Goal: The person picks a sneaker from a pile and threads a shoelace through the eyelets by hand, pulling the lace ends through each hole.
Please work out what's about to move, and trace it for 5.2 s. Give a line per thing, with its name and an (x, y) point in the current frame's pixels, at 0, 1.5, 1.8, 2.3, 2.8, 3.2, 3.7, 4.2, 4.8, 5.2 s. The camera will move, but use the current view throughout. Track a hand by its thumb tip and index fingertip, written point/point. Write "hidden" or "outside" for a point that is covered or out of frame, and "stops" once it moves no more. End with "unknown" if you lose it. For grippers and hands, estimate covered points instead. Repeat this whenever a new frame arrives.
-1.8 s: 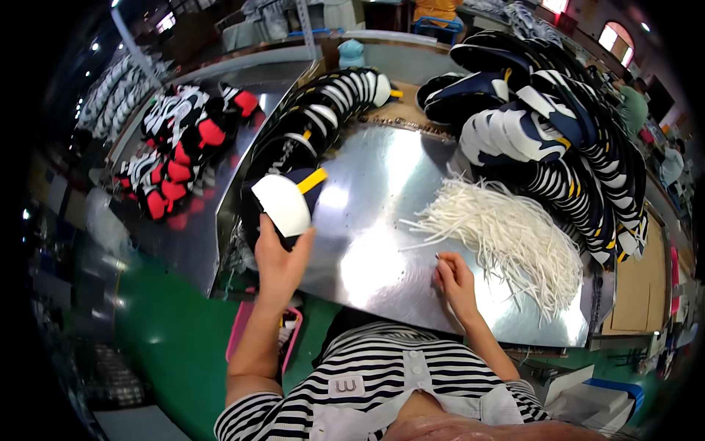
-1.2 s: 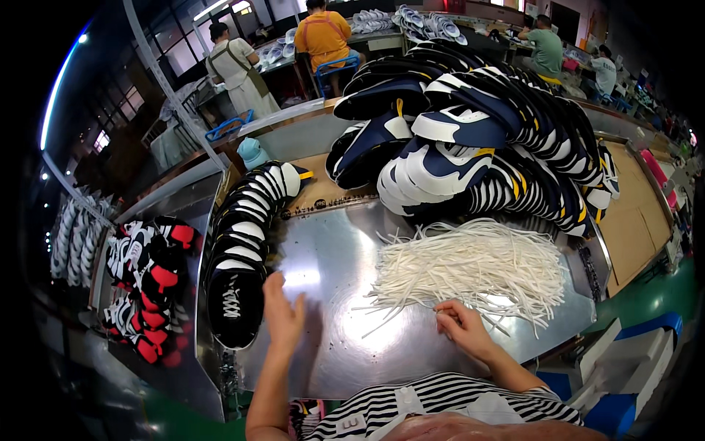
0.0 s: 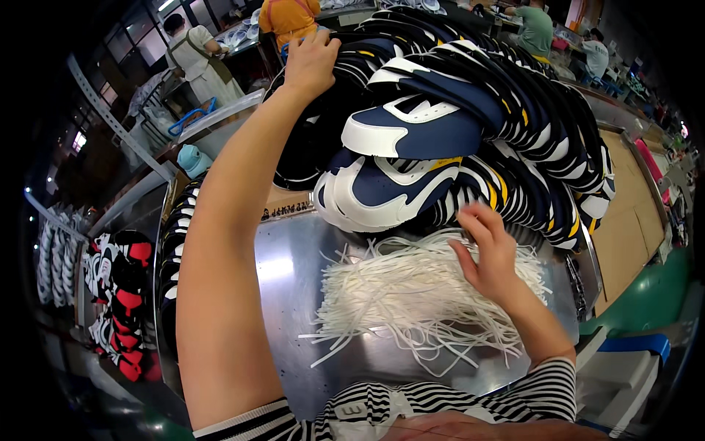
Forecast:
stack of nested navy sneaker uppers: (316, 123) (332, 166) (338, 159) (320, 155) (286, 259) (301, 234) (266, 332) stops
navy, white and yellow sneaker upper: hidden (305, 255) (301, 249) (276, 258) (246, 355) (279, 306) (266, 346) (249, 334) (304, 389) (309, 402)
white shoelace: hidden hidden hidden hidden hidden hidden hidden (319, 378) outside (344, 411)
small metal lacing hook tool: hidden hidden hidden hidden hidden hidden (390, 367) (342, 380) (350, 387) (355, 390)
left hand: (320, 65)/(335, 38) (287, 190)/(294, 151) (284, 183)/(295, 144) (245, 190)/(256, 146) (216, 294)/(217, 259) (280, 262)/(274, 230) (321, 378)/(287, 349) (287, 313)/(271, 307) (254, 392)/(262, 381) (297, 410)/(288, 401)
right hand: (451, 248)/(457, 221) (391, 102)/(393, 66) (448, 119)/(455, 84) (443, 96)/(446, 76) (370, 195)/(371, 180) (397, 193)/(403, 170) (384, 357)/(368, 350) (332, 380)/(334, 377) (419, 415)/(418, 411) (335, 391)/(334, 388)

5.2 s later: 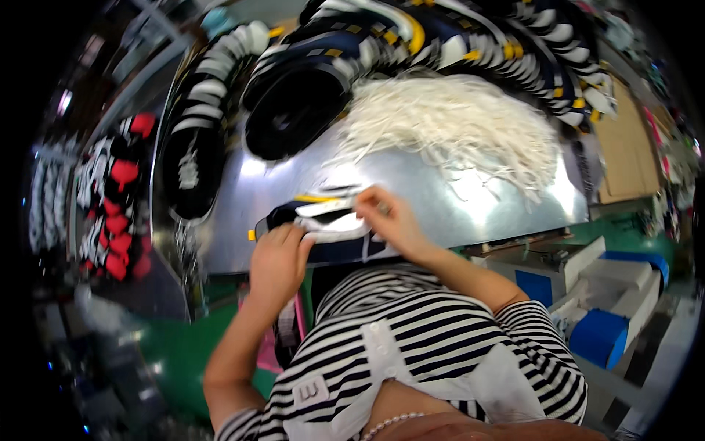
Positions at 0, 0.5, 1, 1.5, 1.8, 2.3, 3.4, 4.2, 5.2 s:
navy, white and yellow sneaker upper: (325, 228) (334, 180) (324, 204) (319, 218) (317, 199) (331, 191) (337, 204) stops
white shoelace: (366, 237) (372, 195) (362, 211) (365, 224) (362, 217) (360, 219) (381, 203) (370, 190) (397, 238)
small metal lacing hook tool: (381, 207) (406, 198) (384, 211) (375, 204) (375, 197) hidden (409, 202) (379, 210) hidden
left hand: (310, 238)/(300, 228) (341, 178)/(360, 183) (348, 201)/(354, 199) (360, 214)/(358, 197) (341, 207)/(348, 203) (346, 220)/(336, 201) (347, 219)/(343, 206) (361, 198)/(348, 200) (350, 246)/(359, 234)
right hand: (359, 206)/(357, 207) (372, 196)/(370, 198) (366, 217)/(371, 211) (372, 204)/(373, 192) (378, 199)/(380, 179) (388, 157)/(394, 151) (394, 217)/(393, 215) (382, 212)/(384, 213) (423, 172)/(422, 171)

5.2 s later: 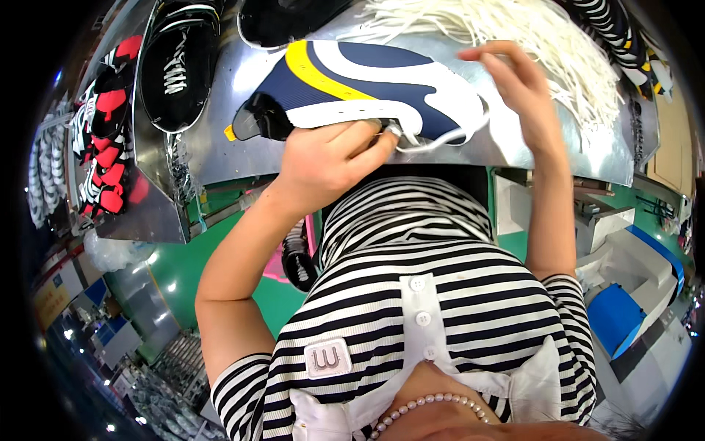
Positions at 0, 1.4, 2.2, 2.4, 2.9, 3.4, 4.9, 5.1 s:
white shoelace: (435, 142) (400, 166) (395, 165) (386, 153) (268, 112) (388, 71) (385, 80) (387, 113)
small metal lacing hook tool: hidden hidden (446, 93) (452, 86) (480, 75) (445, 73) hidden hidden
left hand: (370, 145)/(385, 131) (373, 90)/(377, 84) (354, 87)/(350, 84) (310, 82)/(308, 79) (159, 164)/(157, 162) (409, 66)/(405, 55) (374, 84)/(376, 85) (374, 95)/(381, 101)
right hand: (479, 64)/(474, 65) (411, 113)/(428, 111) (413, 99)/(428, 100) (413, 89)/(436, 76) (449, 76)/(465, 73) (423, 72)/(420, 61) (389, 85)/(392, 66) (383, 86)/(386, 65)

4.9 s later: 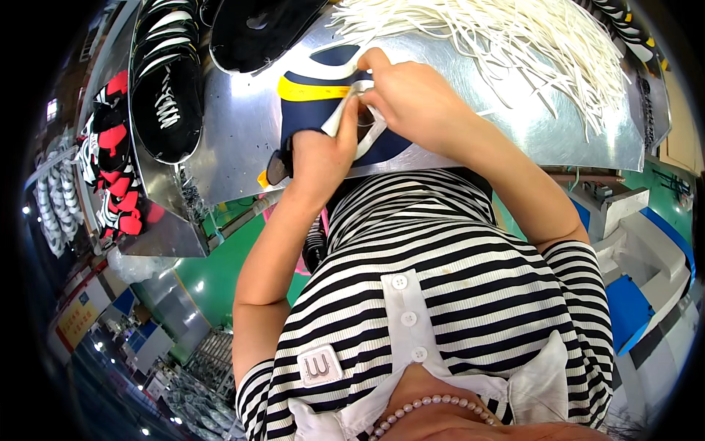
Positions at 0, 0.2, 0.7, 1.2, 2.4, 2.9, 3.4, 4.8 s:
navy, white and yellow sneaker upper: (336, 110) (337, 112) (341, 108) (340, 109) (344, 104) (336, 105) (338, 114) (337, 134)
white shoelace: (363, 90) (371, 123) (380, 107) (220, 125) (372, 102) (351, 103) (364, 113) (374, 165)
small metal lacing hook tool: hidden hidden hidden hidden (393, 123) hidden hidden (380, 151)
left hand: (352, 98)/(355, 96) (354, 109)/(364, 111) (362, 97)/(357, 84) (88, 246)/(92, 228) (363, 123)/(347, 111) (359, 133)/(349, 122) (362, 148)/(351, 135) (360, 183)/(362, 176)
right hand: (368, 96)/(369, 74) (362, 97)/(365, 72) (370, 64)/(371, 52) (369, 55)/(378, 46) (392, 126)/(400, 113) (364, 118)/(373, 109) (374, 133)/(383, 123) (386, 157)/(378, 149)

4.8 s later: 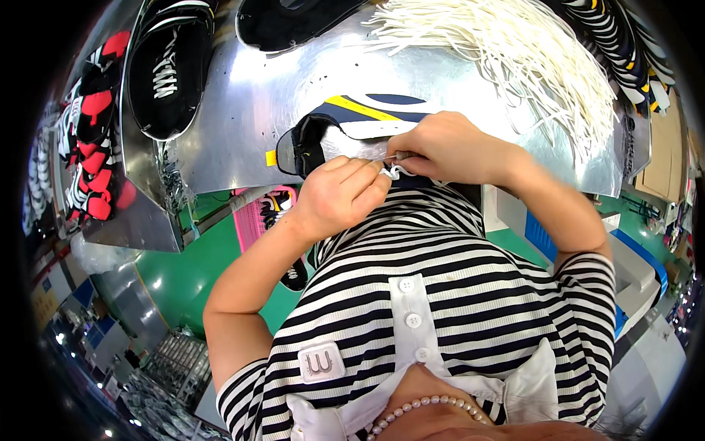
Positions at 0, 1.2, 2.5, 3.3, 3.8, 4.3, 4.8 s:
navy, white and yellow sneaker upper: (363, 132) (373, 145) (375, 139) (386, 130) (392, 127) (385, 124) (383, 124)
white shoelace: (392, 170) (411, 152) (407, 149) (413, 139) (409, 136) (411, 129) (416, 139)
small metal lacing hook tool: (399, 157) (426, 105) (412, 131) (438, 122) (453, 118) (447, 143) (442, 168)
left hand: (374, 186)/(381, 179) (387, 131)/(364, 107) (388, 136)/(361, 101) (382, 125)/(362, 80) (378, 131)/(359, 93) (397, 103)/(390, 79) (401, 110)/(395, 85)
right hand: (404, 163)/(396, 154) (405, 115)/(399, 110) (417, 136)/(426, 132) (433, 112)/(434, 105) (429, 126)/(428, 111) (431, 150)/(428, 140) (443, 161)/(432, 148)

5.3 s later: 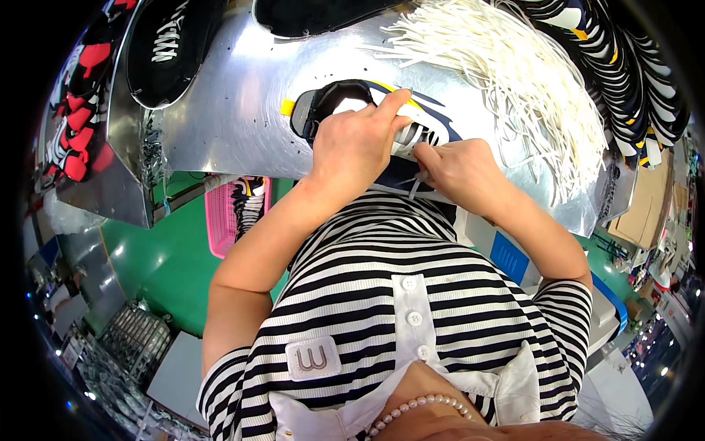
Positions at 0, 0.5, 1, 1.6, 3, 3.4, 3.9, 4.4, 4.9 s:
navy, white and yellow sneaker upper: (386, 130) (386, 127) (395, 103) (384, 102) (386, 94) (396, 87) (386, 71) (363, 109) (365, 111)
white shoelace: (419, 143) (417, 139) (415, 117) (411, 129) (411, 112) (422, 111) (415, 114) (396, 115) (402, 113)
small metal lacing hook tool: (423, 176) (467, 167) (426, 143) hidden (448, 145) (428, 152) (405, 210) (423, 128) (422, 151)
left hand: (406, 122)/(406, 95) (396, 124)/(393, 92) (398, 130)/(401, 82) (374, 71)/(365, 50) (389, 125)/(386, 102) (395, 143)/(416, 117) (381, 121)/(393, 99) (384, 138)/(379, 115) (388, 132)/(374, 116)
right hand: (428, 173)/(426, 163) (442, 169)/(449, 148) (415, 144)/(426, 138) (397, 220)/(404, 215) (427, 136)/(422, 130) (396, 149)/(397, 141) (383, 207)/(380, 196) (400, 120)/(408, 109) (415, 153)/(425, 142)

